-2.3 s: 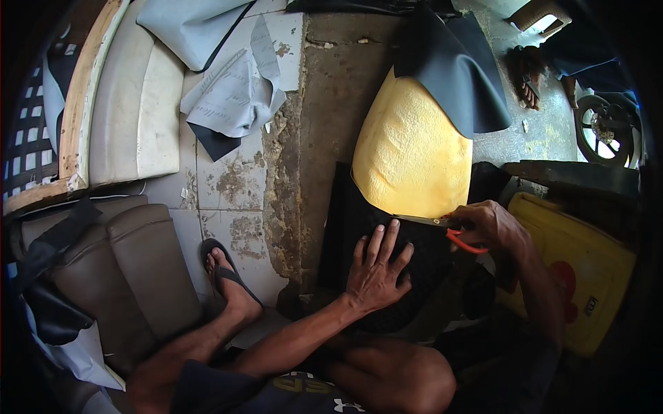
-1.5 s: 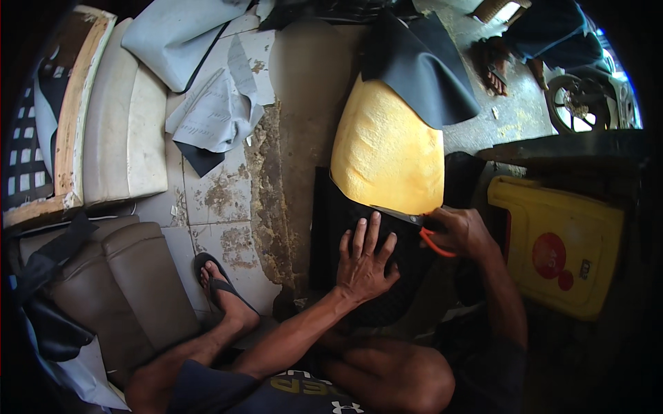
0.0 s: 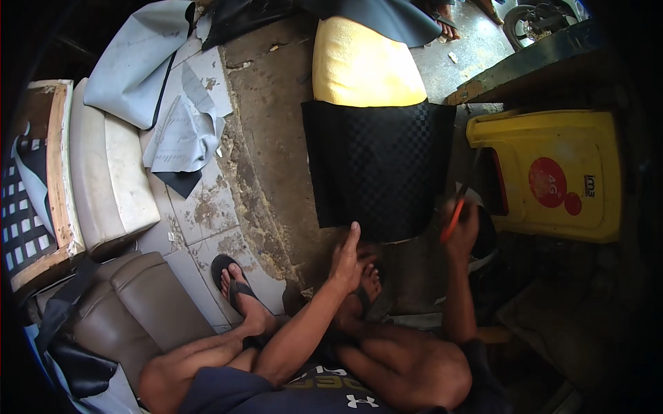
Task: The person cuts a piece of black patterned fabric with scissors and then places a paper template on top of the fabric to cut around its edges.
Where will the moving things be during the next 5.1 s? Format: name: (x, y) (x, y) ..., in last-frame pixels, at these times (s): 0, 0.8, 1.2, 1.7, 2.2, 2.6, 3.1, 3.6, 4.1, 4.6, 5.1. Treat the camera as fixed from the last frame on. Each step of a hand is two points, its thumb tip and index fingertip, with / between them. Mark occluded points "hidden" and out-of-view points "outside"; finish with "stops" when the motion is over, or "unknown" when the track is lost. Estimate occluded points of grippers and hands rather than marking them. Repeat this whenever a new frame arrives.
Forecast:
orange-handled scissors: (459, 203) (404, 259) (401, 261) (414, 256) (404, 258) (396, 261) (387, 256) (376, 245) (370, 233) (362, 221) (358, 204)
black checkered fabric panel with pale backing: (381, 166) (377, 167) (376, 166) (374, 166) (375, 165) (374, 166) (374, 167) (369, 167) (367, 166) (364, 166) (366, 161)
right hand: (447, 202)/(451, 201) (407, 274)/(419, 252) (399, 279)/(416, 258) (410, 267)/(418, 255) (402, 273)/(411, 262) (389, 275)/(402, 266) (378, 268)/(393, 262) (367, 255)/(384, 253) (359, 242)/(380, 245) (349, 228)/(374, 235) (346, 209)/(367, 223)

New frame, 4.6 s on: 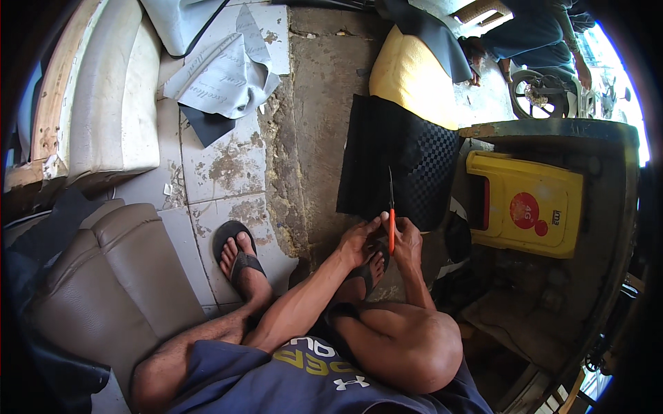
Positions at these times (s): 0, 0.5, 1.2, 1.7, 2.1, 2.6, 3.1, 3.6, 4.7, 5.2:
orange-handled scissors: (392, 211) (392, 196) (393, 182) (394, 168) (391, 154) (388, 141) (378, 126) (366, 119) hidden (436, 256)
black checkered fabric panel with pale backing: (406, 166) (406, 162) (408, 160) (412, 152) (419, 145) (419, 145) (419, 145) (419, 145) (421, 166) (370, 147)
black fabric offcut with pale backing: hidden hidden hidden (362, 168) (360, 165) (356, 166) (347, 162) (340, 167) (235, 77) (235, 77)
left hand: (378, 218)/(381, 223) (375, 221)/(376, 223) (372, 220)/(372, 222) (369, 222)/(370, 223) (365, 223)/(367, 225) (362, 223)/(365, 224) (353, 225)/(357, 226) (348, 230)/(353, 231) (387, 155)/(381, 155) (335, 128)/(317, 130)
right hand: (386, 214)/(394, 226) (386, 198)/(391, 214) (385, 179)/(390, 199) (388, 164)/(392, 185) (383, 149)/(393, 175) (379, 135)/(390, 158) (371, 125)/(388, 145) (355, 119)/(374, 135) (427, 210)/(438, 203) (460, 196)/(464, 189)

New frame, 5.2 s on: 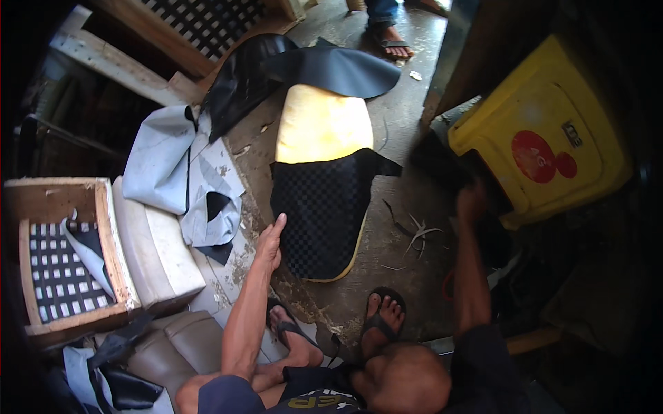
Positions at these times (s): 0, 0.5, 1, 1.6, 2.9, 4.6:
black checkered fabric panel with pale backing: (322, 212) (293, 224) (340, 171) (352, 111) (318, 258) (297, 220)
black fabric scrap: (439, 166) (214, 132) (187, 178) stops
yellow foam motorcycle seat: (324, 143) (324, 143) (319, 111) (338, 117) stops
left hand: (284, 216)/(287, 218) (190, 159)/(194, 136) (291, 193)/(285, 158) (311, 125)/(315, 121) (273, 235)/(263, 231) (257, 249)/(266, 239)
right hand: (469, 186)/(472, 175) (313, 207)/(310, 179) (369, 241)/(351, 218) (414, 151)/(409, 140) (379, 214)/(376, 197) (390, 257)/(387, 252)

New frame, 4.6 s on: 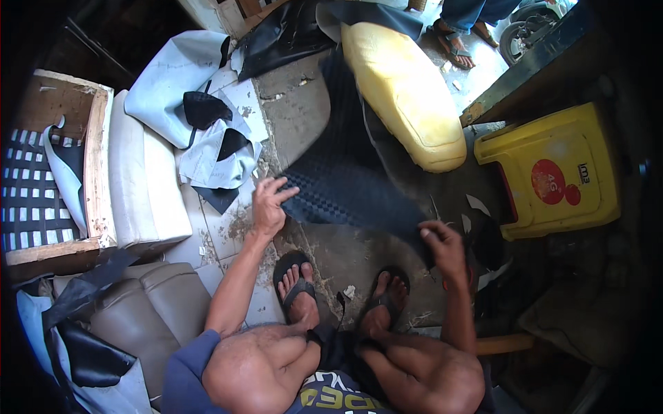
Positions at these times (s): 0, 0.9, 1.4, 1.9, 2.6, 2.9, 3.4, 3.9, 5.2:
black checkered fabric panel with pale backing: (347, 176) (297, 224) (308, 221) (351, 210) (342, 204) (343, 204) (343, 207) (345, 205) (346, 201)
left hand: (280, 199)/(293, 191) (245, 251)/(245, 242) (251, 228)/(254, 218) (291, 180)/(293, 177) (279, 183)/(283, 179) (289, 179)/(283, 170) (287, 181)/(281, 173) (285, 178)/(278, 174) (282, 177)/(274, 177)
right hand: (426, 234)/(422, 230) (335, 200)/(335, 195) (355, 209)/(360, 204) (403, 237)/(404, 232) (395, 209)/(395, 204) (401, 201)/(404, 192) (404, 203)/(409, 204) (406, 199)/(409, 205) (404, 189)/(404, 195)

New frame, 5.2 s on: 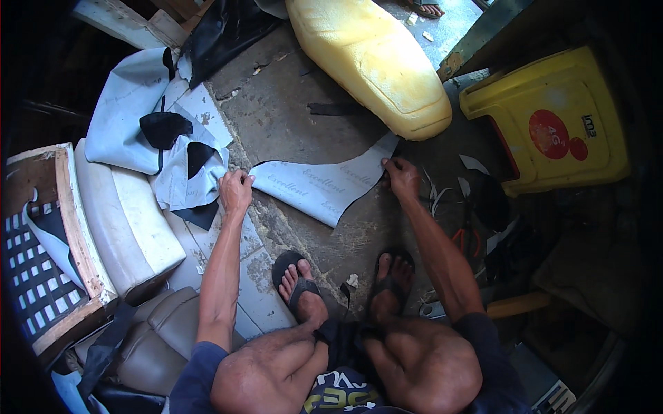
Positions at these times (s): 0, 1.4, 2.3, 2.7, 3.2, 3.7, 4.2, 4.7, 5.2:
left hand: (252, 177)/(245, 179) (358, 202)/(363, 182) (330, 222)/(343, 205) (331, 209)/(337, 188) (330, 204)/(335, 183) (327, 203)/(333, 182) (327, 203)/(331, 183) (353, 205)/(361, 189) (350, 210)/(358, 193)
right hand: (384, 160)/(385, 165) (401, 200)/(403, 195) (387, 205)/(391, 194) (392, 186)/(398, 181) (396, 171)/(399, 166) (398, 168)/(399, 163) (398, 170)/(399, 166) (397, 169)/(399, 164) (396, 175)/(398, 170)

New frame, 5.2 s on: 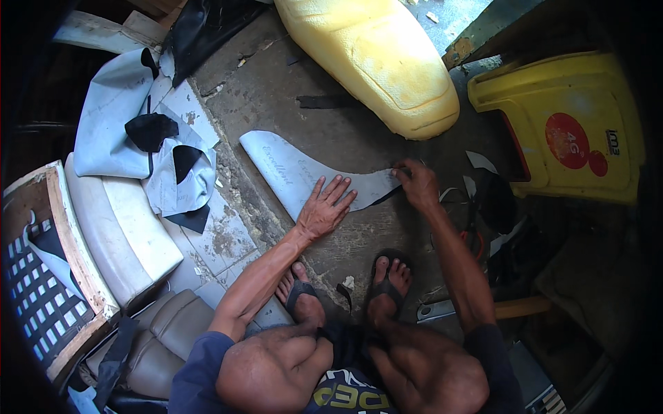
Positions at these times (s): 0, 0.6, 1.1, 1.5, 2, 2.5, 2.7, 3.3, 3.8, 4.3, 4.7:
right hand: (396, 172)/(398, 167) (393, 174)/(397, 168) (394, 174)/(397, 170) (393, 173)/(397, 168) (393, 175)/(397, 171) (396, 177)/(398, 172) (396, 178)/(399, 172) (397, 177)/(399, 171) (399, 172)/(402, 167) (461, 246)/(474, 234) (456, 247)/(458, 239)

